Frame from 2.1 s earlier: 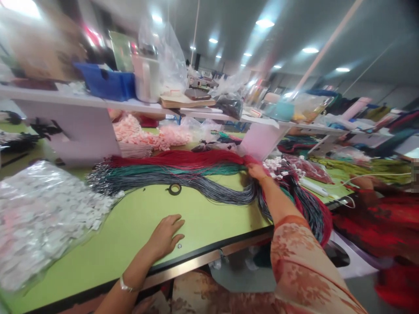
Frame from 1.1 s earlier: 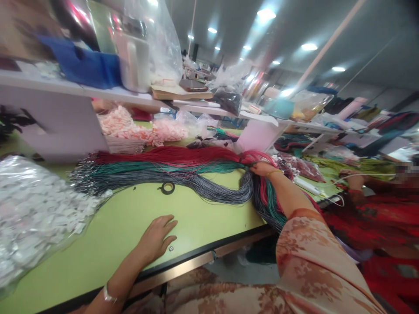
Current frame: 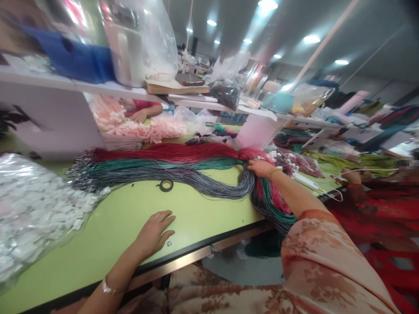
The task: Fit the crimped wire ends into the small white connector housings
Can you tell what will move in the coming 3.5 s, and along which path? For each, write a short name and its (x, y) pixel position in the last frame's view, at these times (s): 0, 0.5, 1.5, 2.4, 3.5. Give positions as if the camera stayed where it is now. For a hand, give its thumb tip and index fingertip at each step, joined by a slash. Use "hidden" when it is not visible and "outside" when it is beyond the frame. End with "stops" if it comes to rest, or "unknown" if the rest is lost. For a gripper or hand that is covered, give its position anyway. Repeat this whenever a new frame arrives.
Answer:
grey wire bundle: hidden hidden (196, 178) (196, 184) (195, 232)
left hand: (171, 230)/(175, 220) (171, 230)/(175, 220) (172, 193)/(171, 178) (145, 182)/(133, 169) (130, 211)/(129, 226)
right hand: (255, 170)/(251, 170) (252, 191)/(251, 191) (168, 166)/(172, 166) (191, 145)/(201, 156) (208, 229)/(212, 227)

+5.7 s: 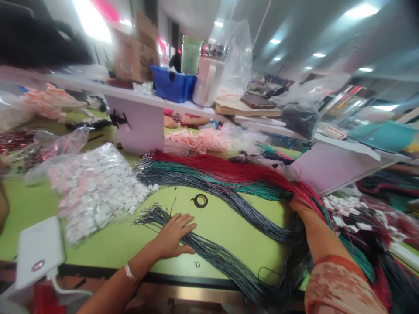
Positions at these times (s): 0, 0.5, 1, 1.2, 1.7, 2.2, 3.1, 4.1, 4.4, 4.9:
green wire bundle: hidden hidden (259, 190) (252, 187) (214, 173) (216, 234) (218, 214) (222, 211) (209, 219) (211, 216)
left hand: (193, 255)/(197, 227) (192, 252)/(196, 226) (194, 253)/(196, 227) (194, 251)/(197, 227) (194, 245)/(195, 221) (184, 180)/(185, 186) (183, 175)/(179, 167) (186, 177)/(185, 166) (183, 177)/(181, 163) (188, 179)/(185, 165)

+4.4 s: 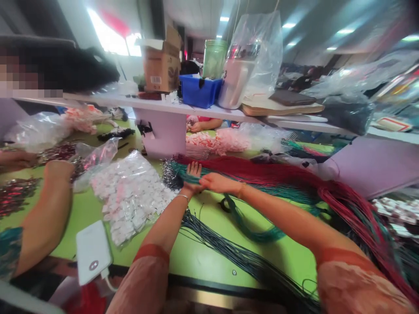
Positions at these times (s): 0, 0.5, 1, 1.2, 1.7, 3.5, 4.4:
green wire bundle: (242, 223) (245, 221) (279, 203) (278, 229) (297, 238) (190, 232) (266, 251)
left hand: (207, 179)/(204, 165) (212, 180)/(208, 166) (213, 179)/(209, 166) (214, 178)/(209, 166) (220, 255)/(218, 235) (226, 232)/(224, 225) (225, 234)/(220, 232)
right hand: (205, 175)/(215, 179) (219, 170)/(232, 178) (278, 156)/(290, 170) (278, 176)/(287, 189) (292, 198)/(298, 210) (179, 216)/(177, 217) (306, 106)/(303, 110)

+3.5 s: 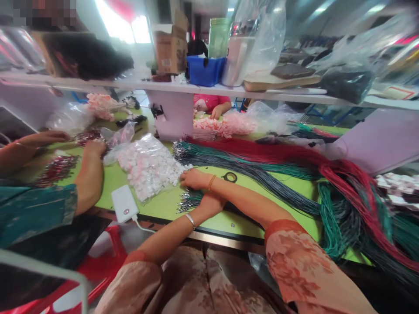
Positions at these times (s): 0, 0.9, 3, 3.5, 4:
green wire bundle: (196, 199) (260, 213) stops
red wire bundle: hidden hidden (303, 152) (296, 150) (285, 147)
left hand: (226, 198)/(226, 193) (226, 198)/(222, 198) (224, 196)/(226, 189) (224, 196)/(225, 189) (229, 194)/(230, 185)
right hand: (187, 184)/(186, 186) (294, 78)/(294, 83) (338, 163)/(339, 164) unknown

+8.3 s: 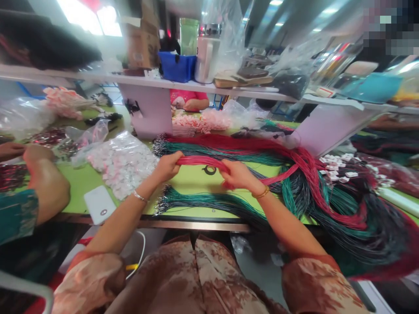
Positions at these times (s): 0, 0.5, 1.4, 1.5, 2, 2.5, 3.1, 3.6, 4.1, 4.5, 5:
grey wire bundle: (226, 208) (226, 208) (226, 208) (226, 208) (233, 187) (232, 190) stops
green wire bundle: (226, 200) (226, 200) (226, 200) (226, 200) (231, 182) stops
red wire bundle: (219, 164) (228, 171) (224, 191) (225, 189) (232, 175) (235, 180) stops
left hand: (179, 165)/(184, 164) (183, 171)/(184, 163) (207, 208)/(204, 184) (210, 203)/(206, 182) (218, 190)/(216, 179) (213, 188)/(214, 185) (207, 185)/(205, 174) (166, 165)/(167, 166) (160, 167)/(156, 161) (162, 169)/(161, 163) (160, 177)/(160, 165)
right hand: (221, 172)/(222, 172) (278, 182)/(276, 180) (233, 212)/(232, 194) (237, 204)/(234, 191) (246, 183)/(245, 174) (203, 170)/(199, 172) (204, 170)/(201, 171) (206, 171)/(203, 173) (197, 192)/(194, 190) (194, 187)/(191, 183) (194, 185)/(194, 188)

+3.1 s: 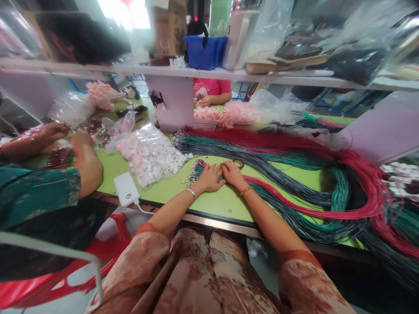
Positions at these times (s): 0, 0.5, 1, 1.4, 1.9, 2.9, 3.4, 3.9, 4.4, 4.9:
small white connector housing: hidden hidden hidden hidden hidden (180, 165) (189, 165) (192, 167) (194, 170) (196, 173)
left hand: (225, 182)/(224, 170) (185, 158)/(185, 159) (178, 160)/(175, 153) (180, 161)/(180, 156) (178, 169)/(179, 157) (182, 164)/(181, 162) (191, 169)/(192, 167) (191, 167)/(190, 165) (193, 170)/(194, 167) (196, 172)/(194, 171)
right hand: (223, 166)/(220, 167) (225, 168)/(222, 169) (214, 188)/(211, 186) (211, 183)/(208, 179) (211, 181)/(211, 184) (216, 178)/(219, 180) (215, 173)/(221, 176) (198, 168)/(200, 170) (201, 173)/(204, 177) (199, 176)/(202, 182)

